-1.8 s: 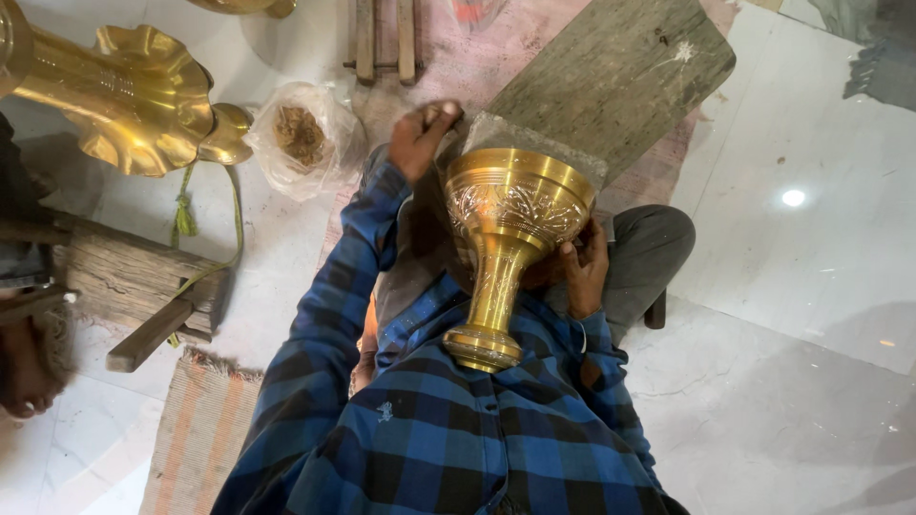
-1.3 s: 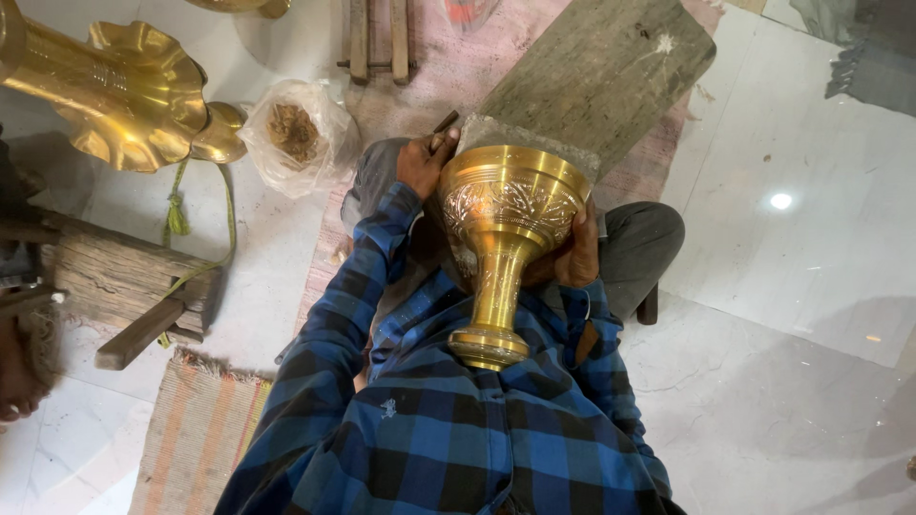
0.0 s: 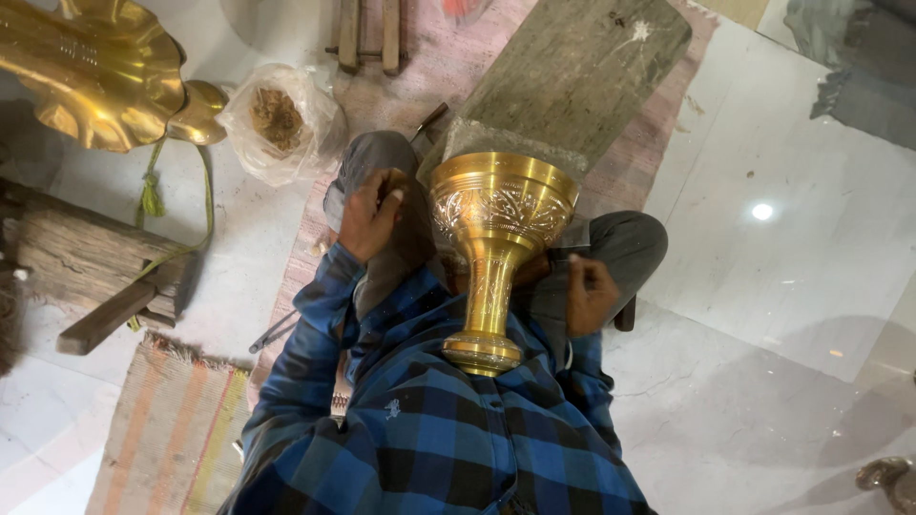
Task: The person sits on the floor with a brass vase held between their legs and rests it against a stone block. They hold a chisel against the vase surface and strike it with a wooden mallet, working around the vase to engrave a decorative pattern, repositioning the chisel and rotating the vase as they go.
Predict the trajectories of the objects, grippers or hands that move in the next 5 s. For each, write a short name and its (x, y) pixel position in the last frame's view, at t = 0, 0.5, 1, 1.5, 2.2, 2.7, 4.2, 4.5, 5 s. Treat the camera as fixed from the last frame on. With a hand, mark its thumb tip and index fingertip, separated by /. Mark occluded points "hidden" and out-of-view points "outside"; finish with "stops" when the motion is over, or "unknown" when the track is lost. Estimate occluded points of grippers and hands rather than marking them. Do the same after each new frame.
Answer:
small chisel with red band: (382, 193) (430, 169) (498, 174) (514, 186) (508, 195) hidden hidden hidden hidden
flat wooden mallet: (625, 315) (634, 296) (744, 263) (595, 220) (568, 192) (609, 220) (578, 218) (654, 236) (642, 228)
left hand: (403, 187)/(406, 170) (427, 159)/(433, 147) (501, 199)/(508, 156) (506, 210)/(526, 174) (500, 209)/(522, 178) (504, 214)/(536, 193) stops
right hand: (572, 233)/(573, 240) (617, 270)/(644, 267) (707, 275)/(716, 272) (634, 270)/(635, 225) (624, 249)/(614, 203) (619, 271)/(639, 234) (607, 283)/(618, 242) (609, 283)/(655, 250) (613, 279)/(651, 236)

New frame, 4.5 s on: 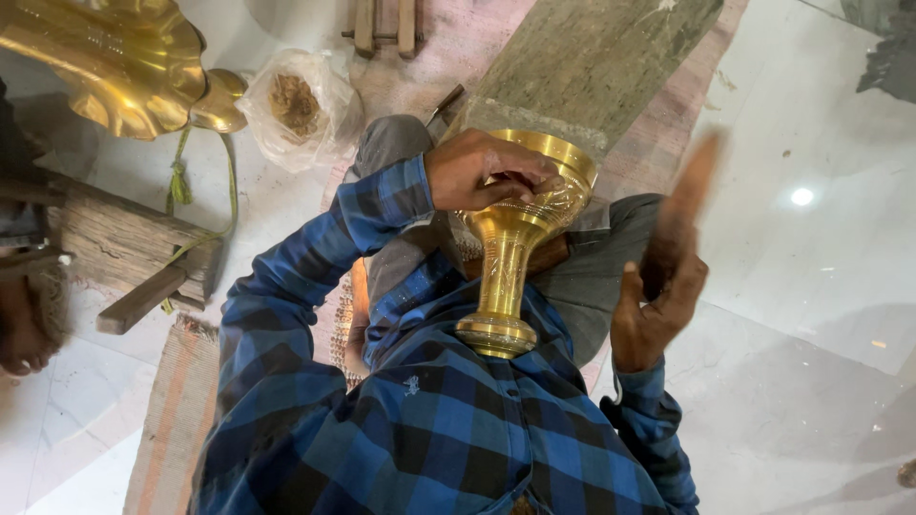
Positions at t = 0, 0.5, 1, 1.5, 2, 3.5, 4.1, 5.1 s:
flat wooden mallet: (678, 217) (666, 209) (656, 249) (583, 219) (665, 253) (608, 243) (630, 268) (591, 254)
left hand: (523, 193)/(560, 170) (525, 199)/(558, 175) (523, 206)/(563, 192) (512, 196)/(556, 184) (503, 198)/(552, 184) (514, 199)/(565, 192) (515, 205)/(565, 200) (524, 215)/(568, 206)
right hand: (630, 268)/(680, 233) (635, 264)/(675, 218) (613, 277)/(661, 246) (602, 280)/(622, 233) (607, 274)/(653, 249) (585, 289)/(626, 248) (595, 289)/(641, 265) (588, 297)/(628, 276)

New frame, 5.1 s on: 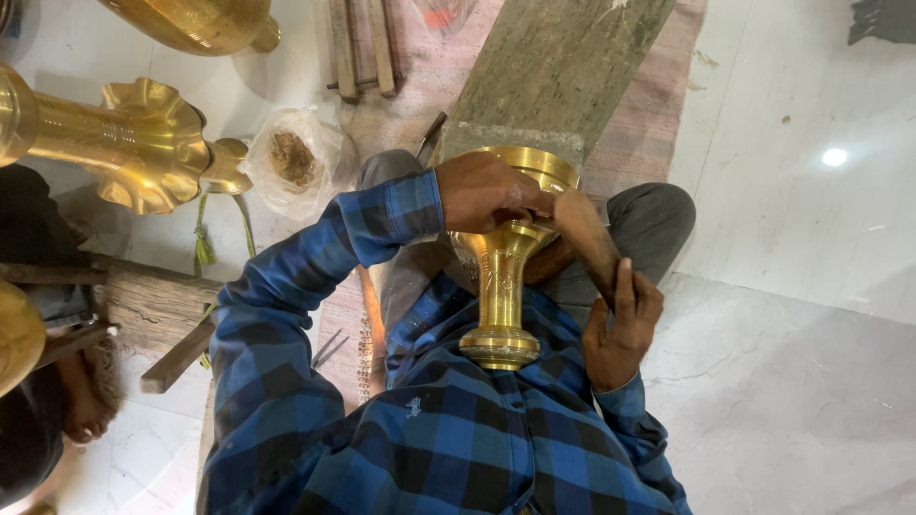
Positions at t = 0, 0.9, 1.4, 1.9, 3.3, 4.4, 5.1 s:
small chisel with red band: (535, 216) (459, 194) (416, 175) (429, 172) (586, 227) (575, 242) (579, 235)
flat wooden mallet: (597, 253) (625, 207) (643, 167) (631, 176) (605, 271) (635, 262) (670, 284)
left hand: (522, 226)/(563, 210) (463, 184)/(447, 155) (397, 149)/(413, 151) (426, 176)/(441, 172) (560, 230)/(589, 232) (556, 237)/(577, 242) (555, 236)/(569, 236)
right hand: (602, 297)/(638, 270) (646, 262)/(649, 208) (602, 191)/(612, 177) (590, 184)/(594, 174) (586, 291)/(612, 280) (608, 263)/(629, 270) (607, 278)/(628, 279)

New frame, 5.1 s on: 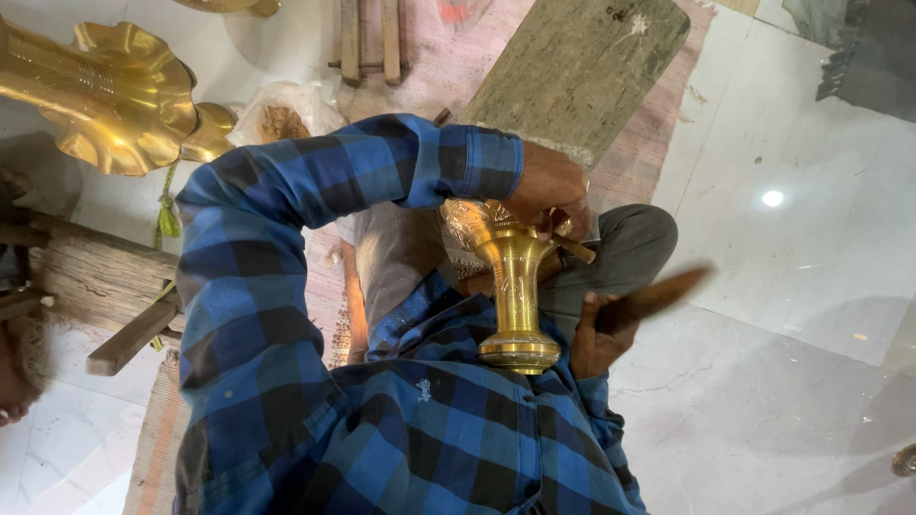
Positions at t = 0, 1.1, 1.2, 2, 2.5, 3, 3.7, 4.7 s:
small chisel with red band: (570, 246) (559, 242) (559, 245) (536, 171) (479, 215) (471, 235) (476, 228) hidden
flat wooden mallet: (647, 300) (629, 283) (642, 312) (602, 266) (612, 211) (573, 201) (606, 192) (549, 213)
left hand: (546, 245)/(560, 245) (533, 240)/(556, 240) (534, 241)/(556, 242) (552, 193)/(579, 172) (495, 223)/(481, 213) (493, 223)/(477, 205) (497, 219)/(484, 209) (498, 227)/(494, 217)
right hand: (589, 290)/(607, 293) (584, 288)/(600, 288) (587, 291)/(604, 291) (567, 295)/(593, 285) (648, 256)/(650, 205) (616, 213)/(556, 182) (593, 209)/(542, 180) (592, 222)/(532, 193)

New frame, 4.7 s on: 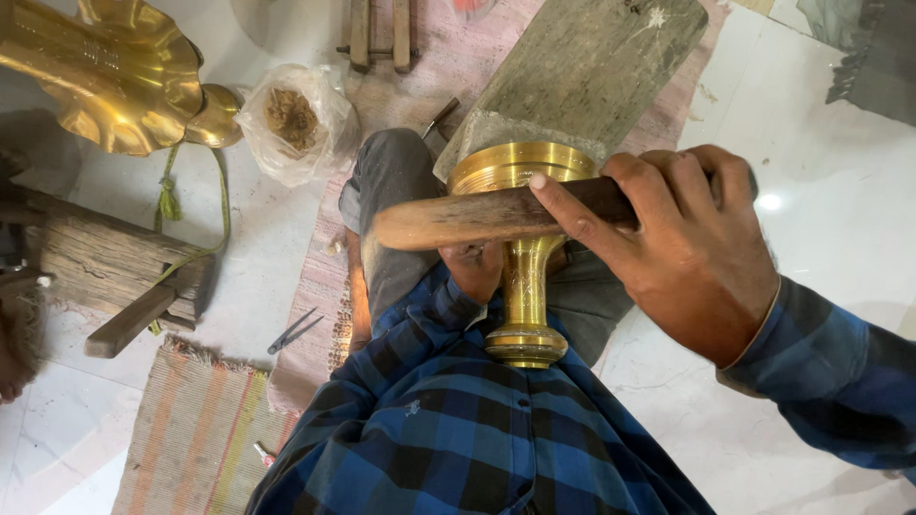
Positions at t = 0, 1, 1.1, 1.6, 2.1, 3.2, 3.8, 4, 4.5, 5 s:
small chisel with red band: hidden (462, 209) (444, 187) (467, 195) (462, 216) (550, 146) (554, 151) (553, 153) (553, 159) (557, 160)
flat wooden mallet: (563, 206) (612, 192) (612, 185) (606, 223) (572, 201) (635, 165) (676, 107) (656, 150) (705, 129) (696, 130)
left hand: (505, 221)/(501, 210) (478, 207)/(465, 187) (457, 195)/(441, 173) (476, 204)/(461, 177) (484, 206)/(471, 192) (553, 173)/(564, 122) (554, 173)/(569, 125) (551, 176)/(567, 127) (553, 180)/(559, 132) (556, 182)/(566, 134)
right hand: (605, 217)/(546, 185) (657, 210)/(619, 167) (679, 221)/(659, 174) (622, 272)/(642, 229) (640, 227)/(611, 193) (690, 213)/(663, 168) (685, 171)/(684, 118) (691, 203)/(681, 150) (715, 188)/(735, 131) (718, 185)/(741, 121)

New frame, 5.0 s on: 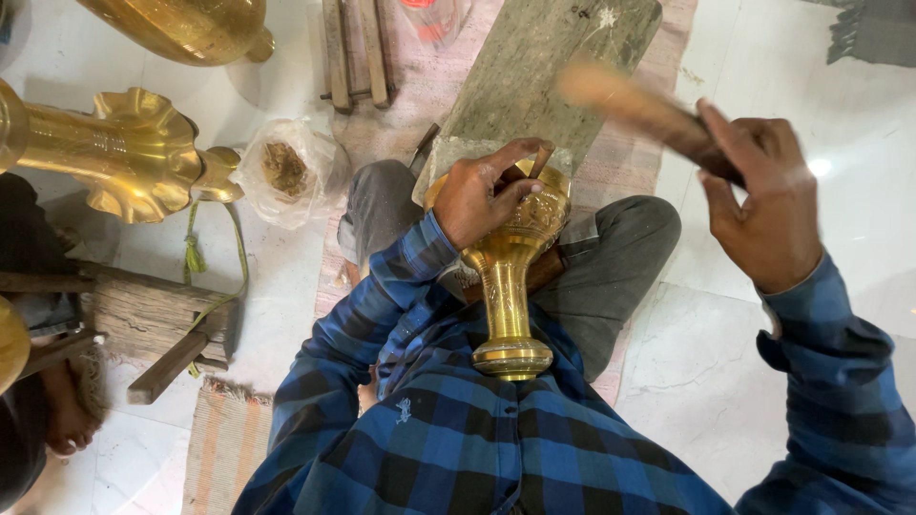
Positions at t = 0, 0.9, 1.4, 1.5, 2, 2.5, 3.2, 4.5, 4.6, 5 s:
flat wooden mallet: (663, 122) (675, 133) (615, 188) (608, 189) (726, 102) (708, 124) (665, 120) (675, 130) (675, 139) (694, 143)
left hand: (538, 190)/(540, 143) (539, 188)/(548, 140) (535, 186)/(549, 139) (539, 190)/(557, 141) (536, 183)/(551, 138) (537, 181)/(549, 131) (535, 178)/(537, 128) (539, 180)/(548, 135) (540, 180)/(549, 133) (544, 188)/(561, 144)
right hand: (698, 172)/(704, 106) (695, 188)/(712, 133) (653, 230)/(639, 178) (659, 228)/(641, 179) (689, 186)/(714, 131) (681, 200)/(699, 152) (676, 181)/(688, 121) (671, 197)/(697, 138) (677, 197)/(682, 142) (675, 199)/(702, 147)

